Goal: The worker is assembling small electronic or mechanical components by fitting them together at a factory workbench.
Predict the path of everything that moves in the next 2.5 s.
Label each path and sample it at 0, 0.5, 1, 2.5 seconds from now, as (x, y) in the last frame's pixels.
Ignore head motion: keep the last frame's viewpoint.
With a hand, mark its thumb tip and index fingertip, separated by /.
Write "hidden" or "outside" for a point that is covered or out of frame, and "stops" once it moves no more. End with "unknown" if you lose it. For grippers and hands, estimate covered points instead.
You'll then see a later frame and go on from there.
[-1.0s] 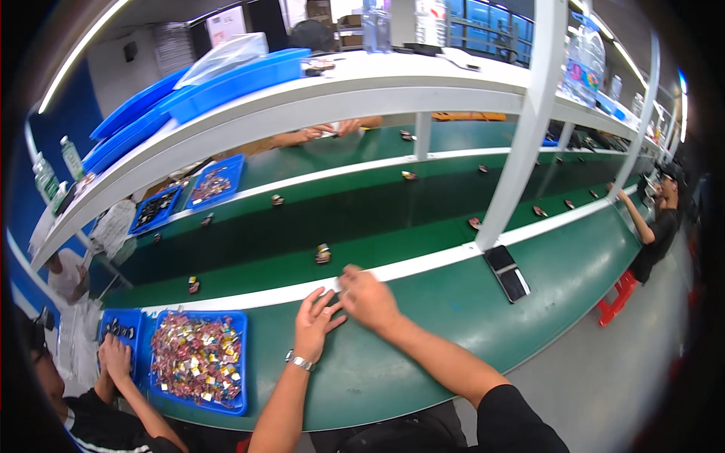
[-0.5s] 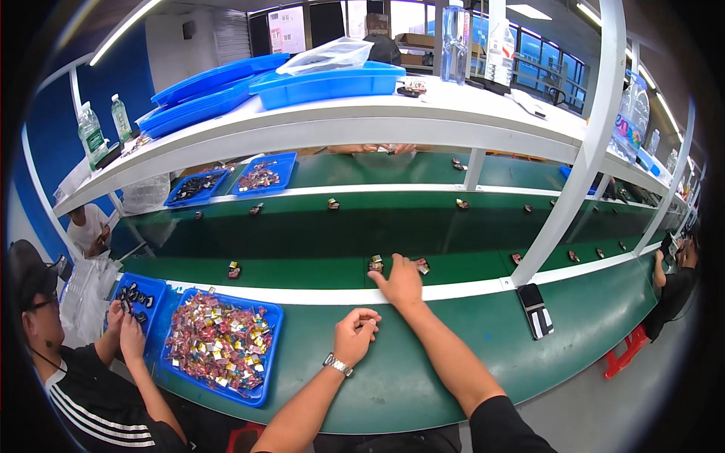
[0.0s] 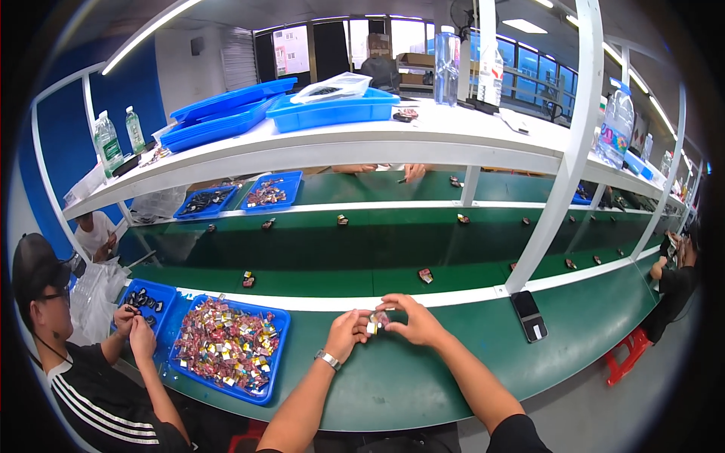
left hand: (358, 313)/(368, 315) (373, 328)/(380, 318) stops
right hand: (388, 326)/(385, 299) (392, 336)/(388, 326) (388, 337)/(386, 331) (379, 336)/(376, 328)

